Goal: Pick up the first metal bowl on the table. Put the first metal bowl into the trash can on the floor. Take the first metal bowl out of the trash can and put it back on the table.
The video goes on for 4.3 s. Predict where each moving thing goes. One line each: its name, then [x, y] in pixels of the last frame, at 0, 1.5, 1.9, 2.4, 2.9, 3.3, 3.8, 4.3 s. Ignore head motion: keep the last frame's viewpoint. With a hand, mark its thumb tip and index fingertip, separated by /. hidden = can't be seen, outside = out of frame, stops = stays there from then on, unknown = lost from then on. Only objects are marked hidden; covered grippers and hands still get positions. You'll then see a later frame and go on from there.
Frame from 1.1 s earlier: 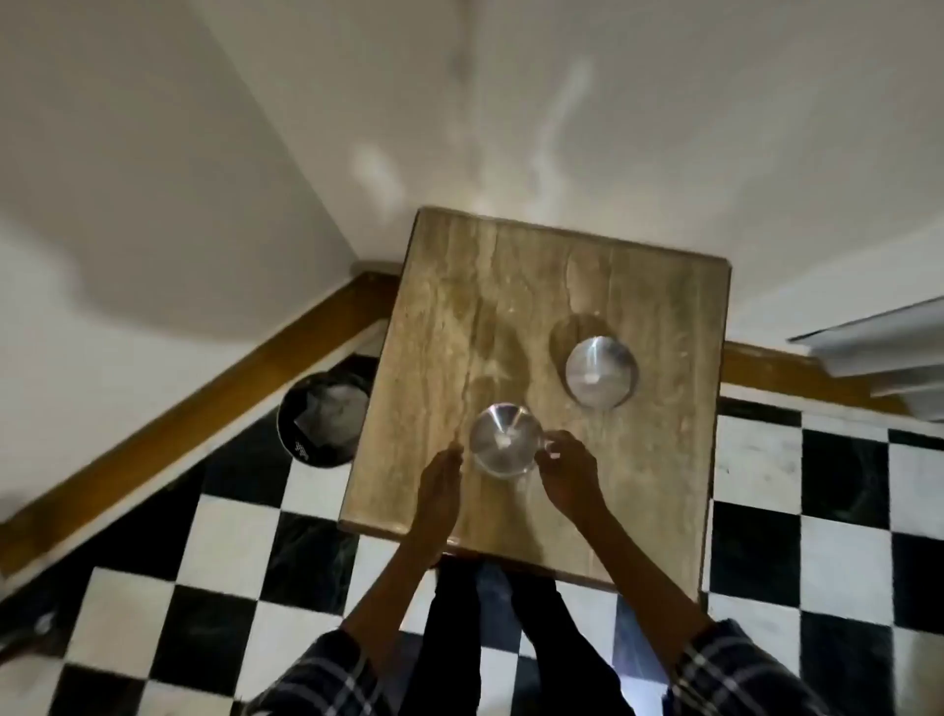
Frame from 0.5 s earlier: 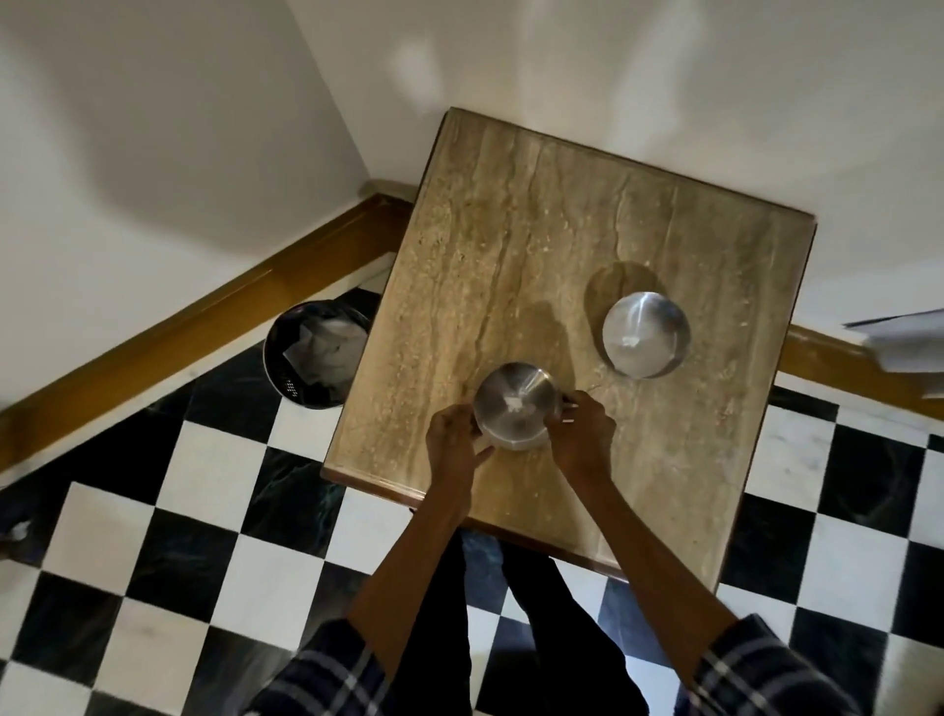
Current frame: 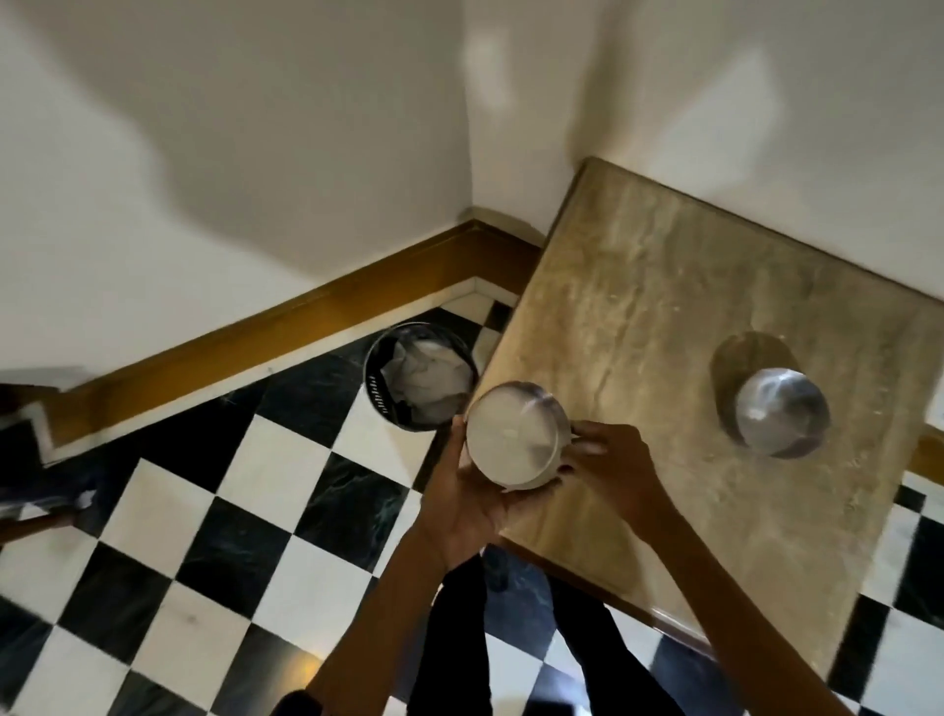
round steel bowl: [516, 435] [410, 368] [411, 371] [411, 374] [414, 362] [548, 408] [656, 345] [695, 291]
left hand: [471, 421]/[530, 440] [438, 393]/[402, 334] [434, 403]/[397, 338] [436, 406]/[396, 338] [389, 344]/[417, 339] [515, 379]/[529, 388] [629, 330]/[632, 327] [665, 290]/[664, 281]
right hand: [565, 457]/[557, 449] [391, 409]/[396, 347] [387, 421]/[394, 357] [387, 418]/[394, 359] [465, 351]/[468, 336] [585, 406]/[583, 381] [699, 368]/[690, 351] [742, 317]/[732, 315]

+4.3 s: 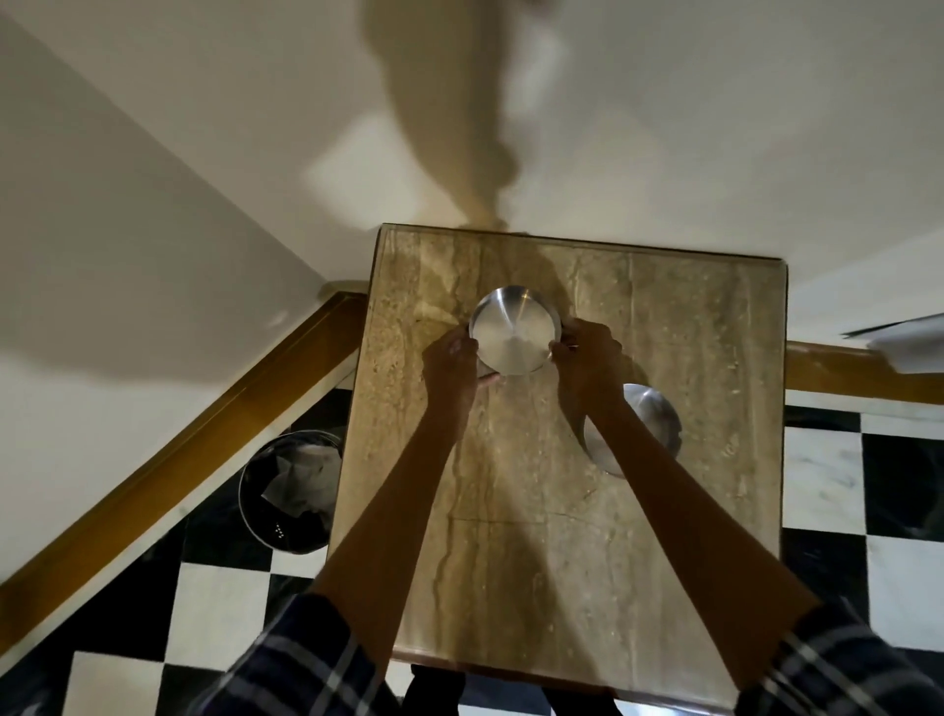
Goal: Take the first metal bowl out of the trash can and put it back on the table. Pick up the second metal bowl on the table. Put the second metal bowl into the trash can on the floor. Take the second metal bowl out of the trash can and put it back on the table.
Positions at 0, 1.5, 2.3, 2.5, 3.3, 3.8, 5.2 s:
round steel bowl: [636, 428] [319, 527] [265, 480] [263, 488] [271, 488] [267, 501] [612, 347]
left hand: [478, 345]/[478, 332] [238, 540]/[333, 530] [280, 505]/[229, 458] [258, 498]/[228, 466] [275, 517]/[230, 471] [293, 524]/[246, 486] [586, 369]/[591, 370]
right hand: [559, 348]/[551, 348] [316, 504]/[321, 485] [218, 527]/[225, 465] [206, 552]/[226, 471] [220, 575]/[232, 491] [209, 539]/[231, 473] [663, 377]/[656, 373]

